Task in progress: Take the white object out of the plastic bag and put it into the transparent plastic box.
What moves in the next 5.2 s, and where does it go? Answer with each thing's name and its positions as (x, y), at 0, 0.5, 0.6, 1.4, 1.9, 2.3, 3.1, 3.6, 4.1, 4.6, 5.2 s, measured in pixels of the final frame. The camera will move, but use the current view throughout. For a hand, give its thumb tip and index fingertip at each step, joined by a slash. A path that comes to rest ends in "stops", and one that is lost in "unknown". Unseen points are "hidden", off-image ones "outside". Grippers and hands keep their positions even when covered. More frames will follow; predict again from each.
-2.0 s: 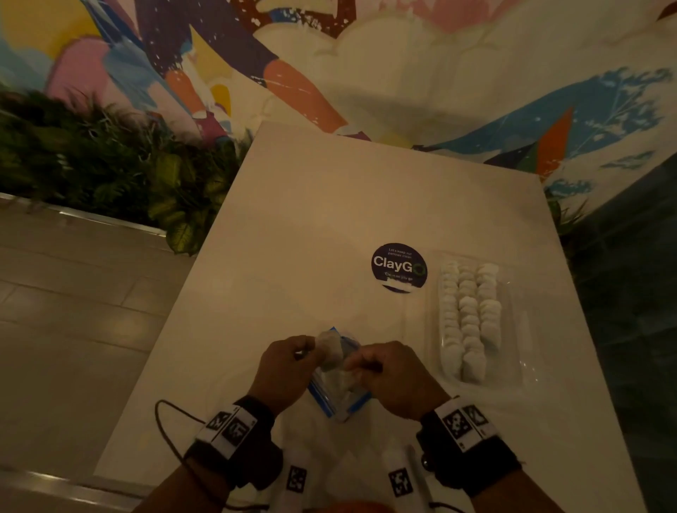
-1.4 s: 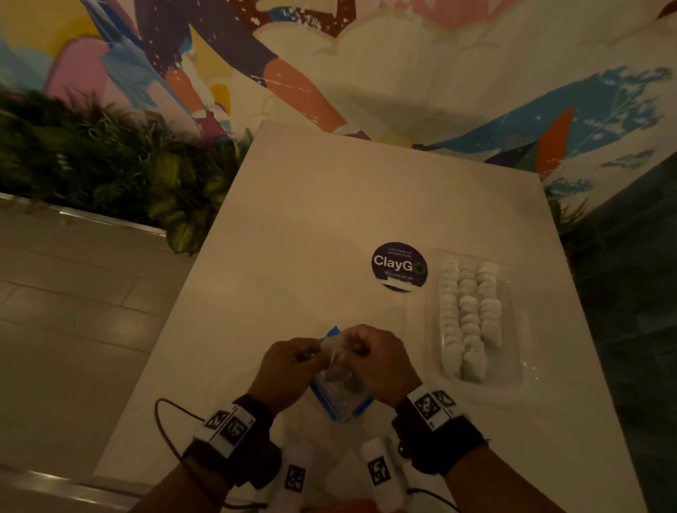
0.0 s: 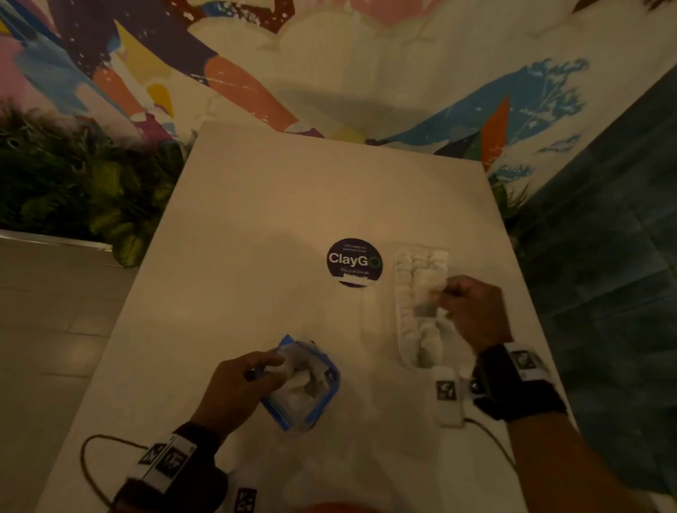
small white pouch 1: (427, 291) (452, 330) (451, 330) (450, 344) (451, 348) stops
left hand: (281, 371)/(284, 362) (279, 375)/(283, 367) (279, 375)/(281, 368) (276, 376)/(280, 369) (277, 374)/(281, 369) (277, 374)/(281, 369) (280, 373)/(285, 367) (287, 376)/(288, 363) (270, 390)/(288, 353) (269, 392)/(289, 358) (298, 368)/(300, 362)
right hand: (434, 297)/(431, 290) (461, 327)/(456, 330) (461, 328)/(457, 332) (452, 342)/(463, 345) (452, 342)/(453, 341) (446, 334)/(457, 338) (464, 340)/(467, 347) (323, 346)/(319, 342) (308, 388)/(302, 372) (294, 385)/(293, 379) (295, 366)/(294, 364)

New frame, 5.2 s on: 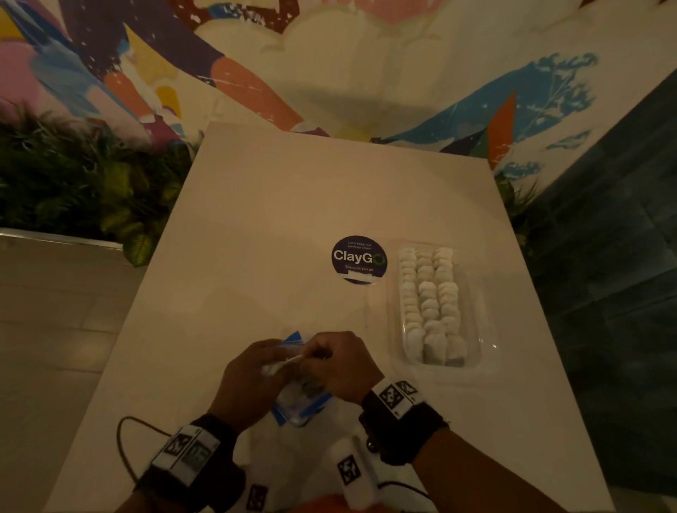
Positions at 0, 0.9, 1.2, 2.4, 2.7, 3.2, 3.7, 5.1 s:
small white pouch 2: (281, 366) (286, 356) (287, 359) (296, 362) (292, 356) (290, 354) (293, 359) (297, 361)
left hand: (302, 362)/(303, 357) (280, 352)/(291, 353) (281, 356)/(290, 363) (284, 348)/(289, 351) (288, 351)/(293, 350) (289, 354)/(295, 357) (285, 350)/(289, 362) (289, 358)/(285, 360)
right hand: (299, 361)/(298, 358) (295, 388)/(302, 372) (286, 390)/(295, 377) (294, 355)/(297, 350) (291, 354)/(296, 354) (292, 346)/(298, 352) (295, 377)/(311, 368) (302, 355)/(302, 349)

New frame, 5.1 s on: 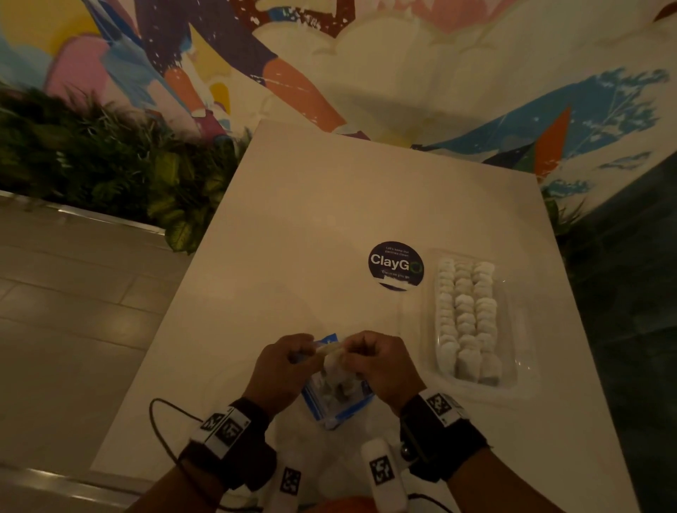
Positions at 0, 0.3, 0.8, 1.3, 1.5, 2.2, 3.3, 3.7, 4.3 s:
small white pouch 2: (333, 360) (332, 355) (330, 354) (331, 353) (329, 351) (432, 309) (502, 280) (509, 288) (504, 286)
left hand: (324, 356)/(321, 358) (329, 357)/(324, 358) (327, 357)/(323, 360) (322, 356)/(329, 352) (324, 350)/(334, 346) (325, 363)/(327, 355) (315, 370)/(320, 363) stops
right hand: (338, 354)/(339, 349) (334, 352)/(331, 342) (332, 354)/(331, 354) (337, 352)/(335, 351) (333, 346)/(336, 349) (431, 314)/(431, 304) (501, 279)/(503, 278) (524, 277)/(525, 272) (509, 291)/(506, 285)

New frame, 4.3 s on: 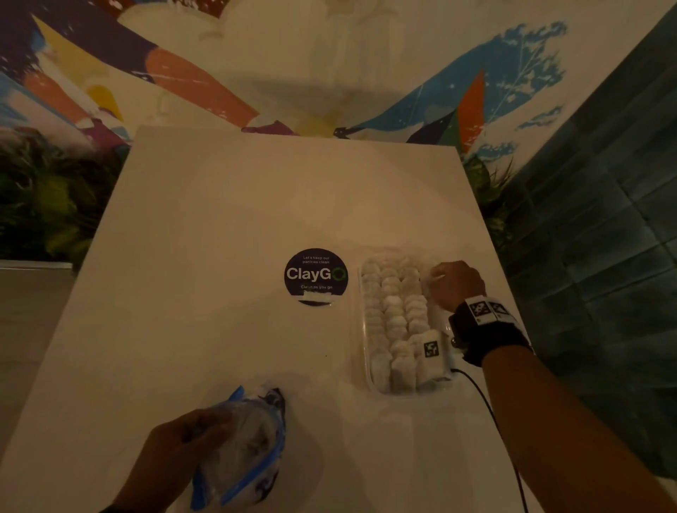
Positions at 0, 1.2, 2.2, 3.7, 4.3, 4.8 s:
clear plastic bag with blue zip edge: (241, 448) (250, 434) (240, 441) (221, 461) (224, 457) (228, 462)
small white pouch 3: hidden hidden (229, 431) (226, 399) stops
left hand: (227, 431)/(230, 423) (211, 442)/(233, 429) (234, 445)/(244, 415) (201, 405)/(211, 402) (203, 411)/(214, 392) (207, 400)/(220, 404)
right hand: (435, 285)/(433, 277) (252, 426)/(261, 420) (239, 430)/(242, 430) (226, 435)/(225, 420) (235, 450)/(235, 439) (237, 434)/(234, 433)

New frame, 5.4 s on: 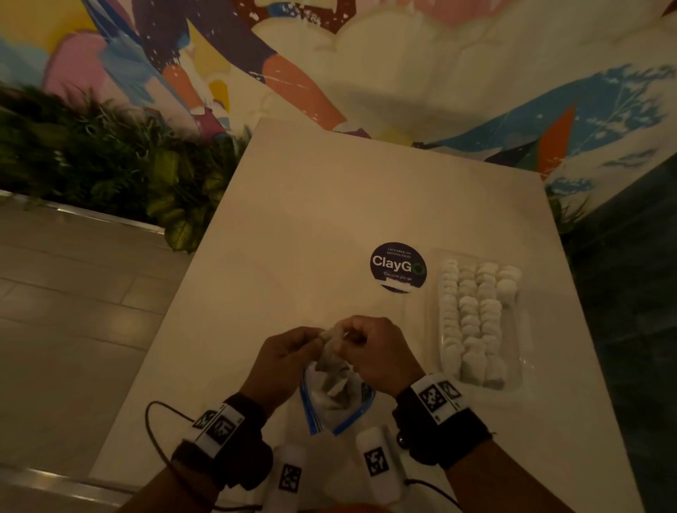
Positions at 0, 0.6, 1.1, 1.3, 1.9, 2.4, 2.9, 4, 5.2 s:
small white pouch 3: (333, 344) (327, 344) (330, 344) (331, 341) (334, 340) (334, 340) (413, 321) (510, 305) (509, 306)
left hand: (318, 339)/(334, 339) (320, 341)/(328, 349) (323, 343)/(338, 340) (324, 340)/(336, 338) (325, 338)/(339, 344) (326, 343)/(339, 338) (324, 357)/(329, 348) (319, 367)/(328, 359) (321, 372)/(327, 362)
right hand: (335, 341)/(329, 331) (344, 383)/(338, 374) (342, 381)/(345, 373) (347, 373)/(343, 376) (338, 331)/(334, 306) (336, 340)/(342, 323) (417, 322)/(422, 315) (516, 299)/(516, 295) (513, 313)/(510, 310)

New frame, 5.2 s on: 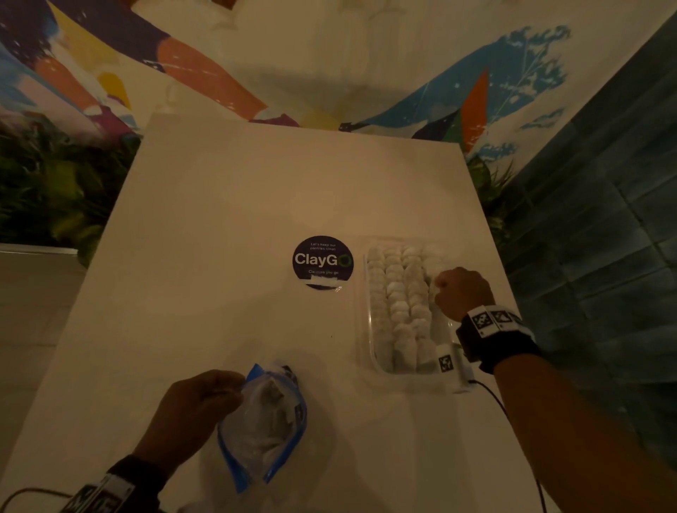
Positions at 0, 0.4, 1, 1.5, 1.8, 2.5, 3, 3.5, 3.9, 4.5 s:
clear plastic bag with blue zip edge: (262, 424) (261, 425) (263, 425) (255, 403) (252, 403) (255, 402) (263, 408) (256, 412) (259, 413) (267, 403)
left hand: (238, 397)/(244, 384) (235, 399)/(242, 388) (250, 388)/(250, 403) (232, 404)/(239, 370) (235, 397)/(230, 371) (230, 391)/(248, 392) (247, 384)/(254, 364) (237, 370)/(239, 367) (240, 391)/(246, 393) (236, 374)/(242, 377)
right hand: (437, 292)/(436, 289) (438, 282)/(437, 273) (278, 381)/(281, 390) (259, 397)/(251, 382) (255, 404)/(261, 392) (252, 408)/(262, 407) (256, 369)/(252, 367) (263, 393)/(274, 397) (265, 394)/(273, 383) (277, 383)/(276, 379)

